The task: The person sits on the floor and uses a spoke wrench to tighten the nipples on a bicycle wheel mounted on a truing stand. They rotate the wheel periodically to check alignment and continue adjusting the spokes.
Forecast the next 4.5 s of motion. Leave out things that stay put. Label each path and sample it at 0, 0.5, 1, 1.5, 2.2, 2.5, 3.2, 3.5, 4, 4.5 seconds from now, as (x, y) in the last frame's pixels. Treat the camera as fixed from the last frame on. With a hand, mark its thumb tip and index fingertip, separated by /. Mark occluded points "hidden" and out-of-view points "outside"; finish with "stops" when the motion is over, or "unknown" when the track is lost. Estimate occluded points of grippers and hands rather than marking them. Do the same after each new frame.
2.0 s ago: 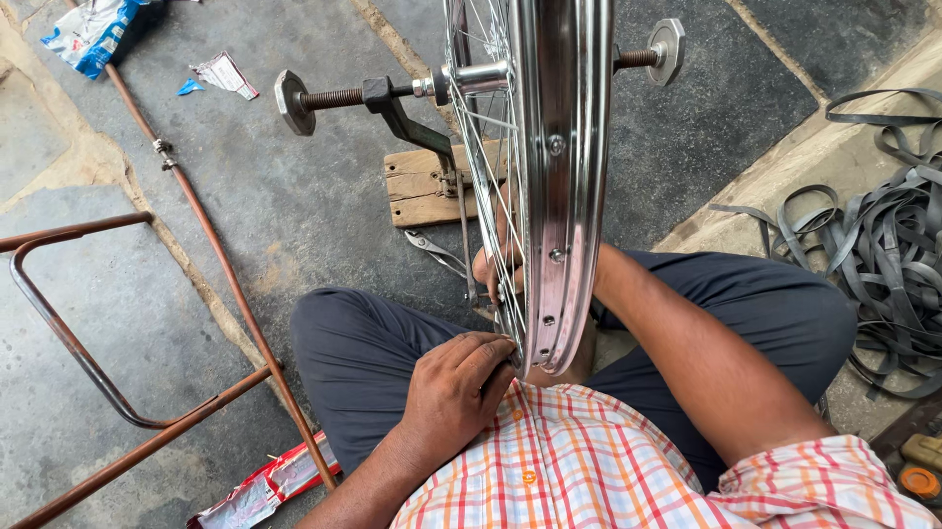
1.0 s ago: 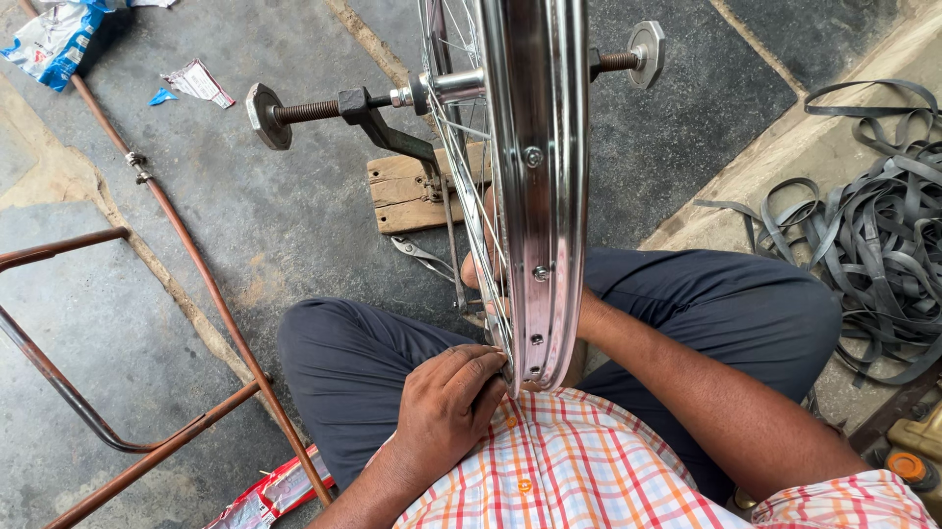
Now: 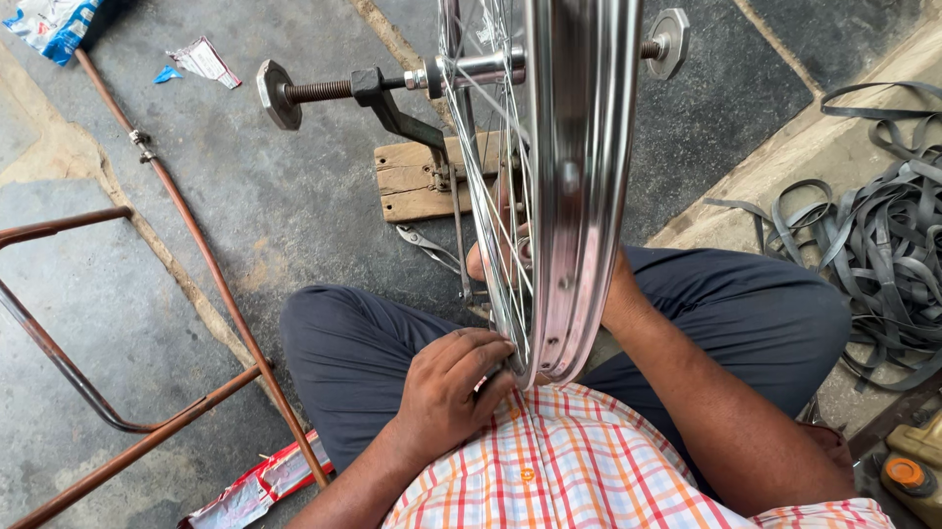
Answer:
small round metal spoke wrench: (524, 253) (526, 262) (518, 263) (508, 275) (493, 292) (524, 244) (527, 245) (527, 258) hidden hidden
left hand: (514, 377)/(504, 350) (508, 371)/(502, 349) (494, 351)/(493, 326) (499, 351)/(497, 327) (500, 359)/(498, 336) (516, 387)/(506, 364) (511, 385)/(505, 360) (499, 362)/(497, 333) (505, 364)/(501, 338) (506, 372)/(504, 347)
right hand: (550, 252)/(540, 242) (558, 251)/(549, 250) (509, 297)/(502, 292) (499, 295)/(490, 288) (505, 280)/(488, 273) (580, 228)/(566, 237) (555, 242)/(538, 243) (538, 253)/(526, 246) (496, 280)/(490, 269) (513, 286)/(500, 263)

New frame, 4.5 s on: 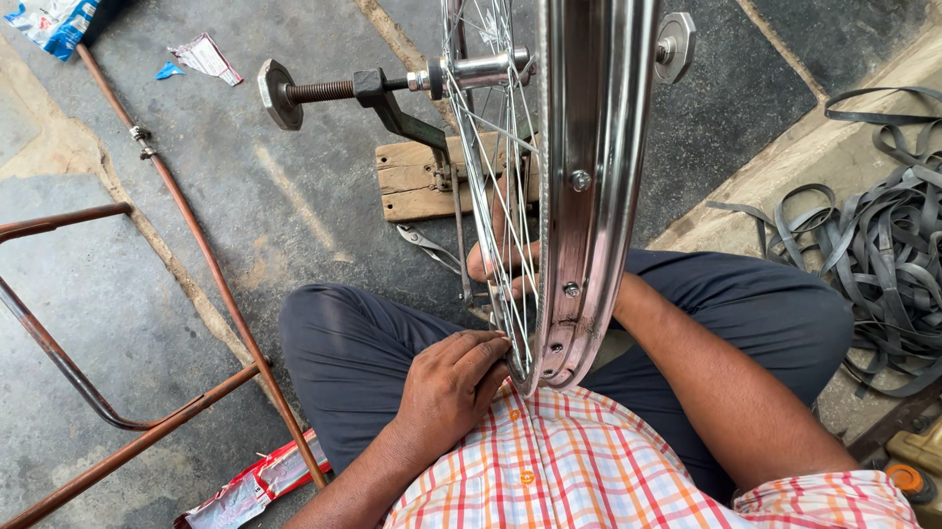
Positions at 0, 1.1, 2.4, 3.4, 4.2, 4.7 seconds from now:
small round metal spoke wrench: hidden hidden (492, 283) (489, 260) (505, 324) (486, 261)
left hand: (509, 368)/(507, 343) (513, 375)/(509, 349) (487, 297)/(477, 279) (484, 271)/(479, 260) (498, 329)/(524, 318) (494, 265)/(488, 242)
right hand: (515, 282)/(502, 259) (492, 270)/(490, 259) (506, 252)/(496, 242) (531, 373)/(535, 349) (535, 385)/(541, 355) (527, 349)/(528, 334)

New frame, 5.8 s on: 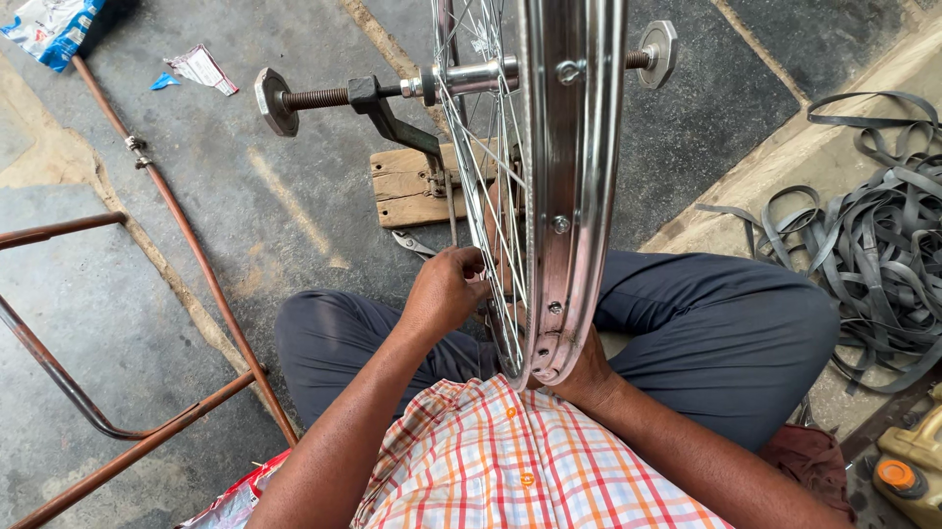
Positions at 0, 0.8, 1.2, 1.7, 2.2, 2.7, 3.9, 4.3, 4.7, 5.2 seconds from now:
chrome spoked bicycle wheel: (533, 176) (527, 173) (531, 171) (532, 174) (531, 172) (534, 97) (544, 179) stops
small round metal spoke wrench: (483, 273) (474, 263) (487, 275) (488, 287) (485, 277) (498, 311) (418, 289) (431, 287) (435, 291) (446, 293)
left hand: (483, 280)/(482, 259) (475, 263)/(470, 245) (485, 277)/(481, 268) (491, 289)/(486, 277) (497, 287)/(476, 275) (501, 320)/(492, 308) (423, 292)/(423, 268) (431, 293)/(428, 271) (435, 296)/(432, 272) (448, 303)/(444, 277)
right hand: (521, 355)/(523, 347) (518, 369)/(527, 330) (511, 366)/(517, 327) (514, 370)/(524, 337) (516, 370)/(531, 328) (502, 346)/(504, 303) (521, 395)/(537, 366) (517, 392)/(530, 366) (518, 386)/(532, 365) (521, 375)/(521, 338)

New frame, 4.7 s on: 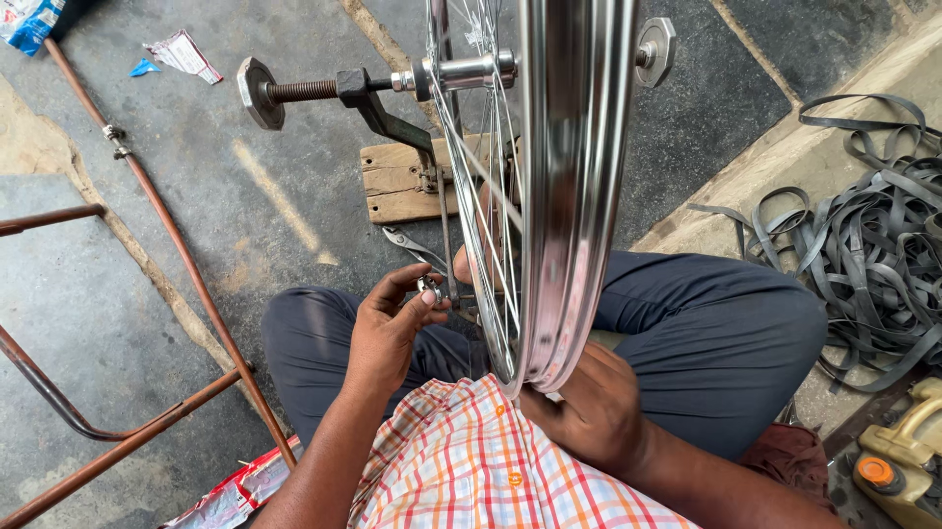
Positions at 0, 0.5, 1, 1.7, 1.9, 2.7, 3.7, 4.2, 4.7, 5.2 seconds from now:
chrome spoked bicycle wheel: (534, 176) (538, 176) (549, 174) (548, 177) (558, 177) (540, 173) (529, 174) (540, 175) stops
small round metal spoke wrench: (430, 288) (441, 291) (476, 279) (485, 296) (495, 308) (500, 324) (458, 252) (477, 270) (490, 277) (487, 274)
left hand: (430, 294)/(427, 269) (443, 301)/(439, 274) (479, 290)/(477, 268) (489, 301)/(510, 282) (498, 315)/(504, 306) (494, 321)/(523, 298) (455, 258)/(458, 238) (477, 274)/(487, 265) (498, 287)/(491, 265) (487, 273)/(478, 261)
right hand: (514, 388)/(529, 367) (516, 375)/(517, 338) (513, 379)/(521, 352) (517, 386)/(528, 363) (522, 387)/(532, 363) (522, 386)/(534, 364) (521, 372)/(521, 347) stops

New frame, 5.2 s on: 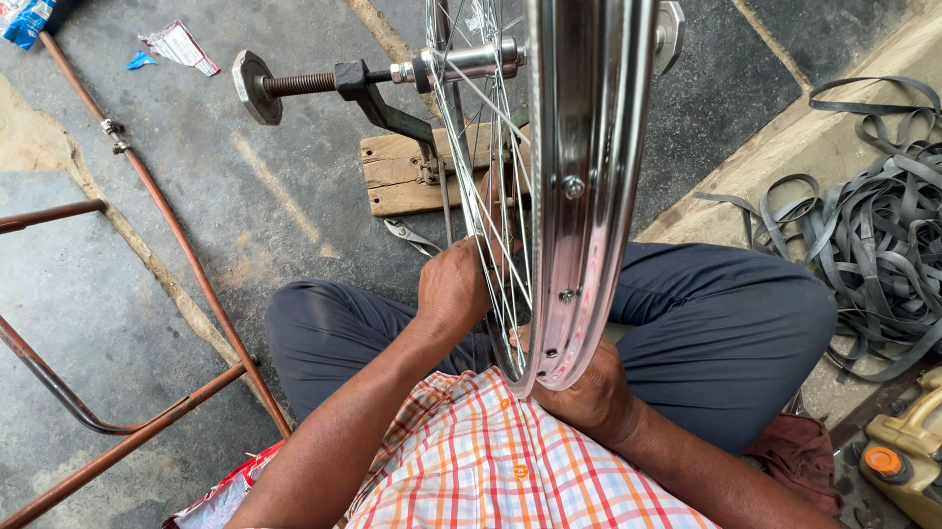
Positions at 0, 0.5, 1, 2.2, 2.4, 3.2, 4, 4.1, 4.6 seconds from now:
small round metal spoke wrench: (486, 273) (483, 270) (455, 256) (480, 268) (484, 278) (490, 273) (484, 270) (483, 270) (493, 286)
left hand: (486, 271)/(477, 260) (485, 286)/(482, 267) (458, 262)/(458, 247) (479, 278)/(476, 259) (481, 276)/(485, 263) (480, 272)/(485, 266) (508, 266)/(493, 253) (501, 276)/(495, 266) (498, 296)/(496, 280)

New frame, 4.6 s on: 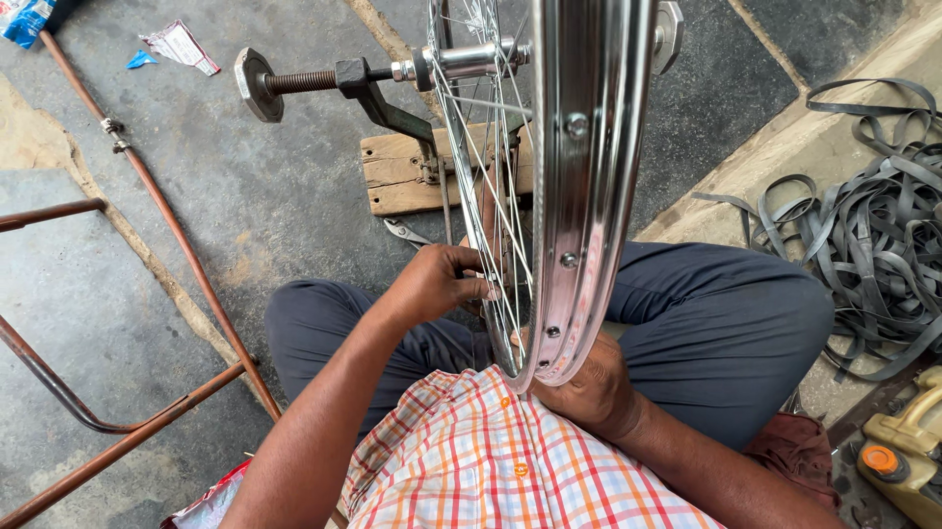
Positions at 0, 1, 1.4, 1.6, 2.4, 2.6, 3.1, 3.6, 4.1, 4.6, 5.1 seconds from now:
small round metal spoke wrench: (492, 285) (484, 275) (486, 276) (488, 275) (483, 279) (485, 281) (474, 273) (453, 258) (408, 281) (411, 287) (423, 280)
left hand: (496, 295)/(495, 280) (484, 286)/(480, 259) (490, 282)/(483, 264) (492, 280)/(485, 268) (487, 285)/(479, 280) (489, 285)/(480, 281) (480, 282)/(471, 265) (452, 265)/(449, 253) (407, 285)/(408, 270) (405, 285)/(412, 265) (428, 290)/(421, 264)
right hand: (517, 377)/(524, 348) (513, 363)/(515, 325) (512, 365)/(517, 327) (513, 365)/(516, 327) (519, 357)/(520, 334) (521, 353)/(519, 338) (518, 357)/(520, 344) (514, 357)/(511, 336) (541, 410)/(567, 371) (519, 390)/(533, 369) (513, 376)/(516, 340)

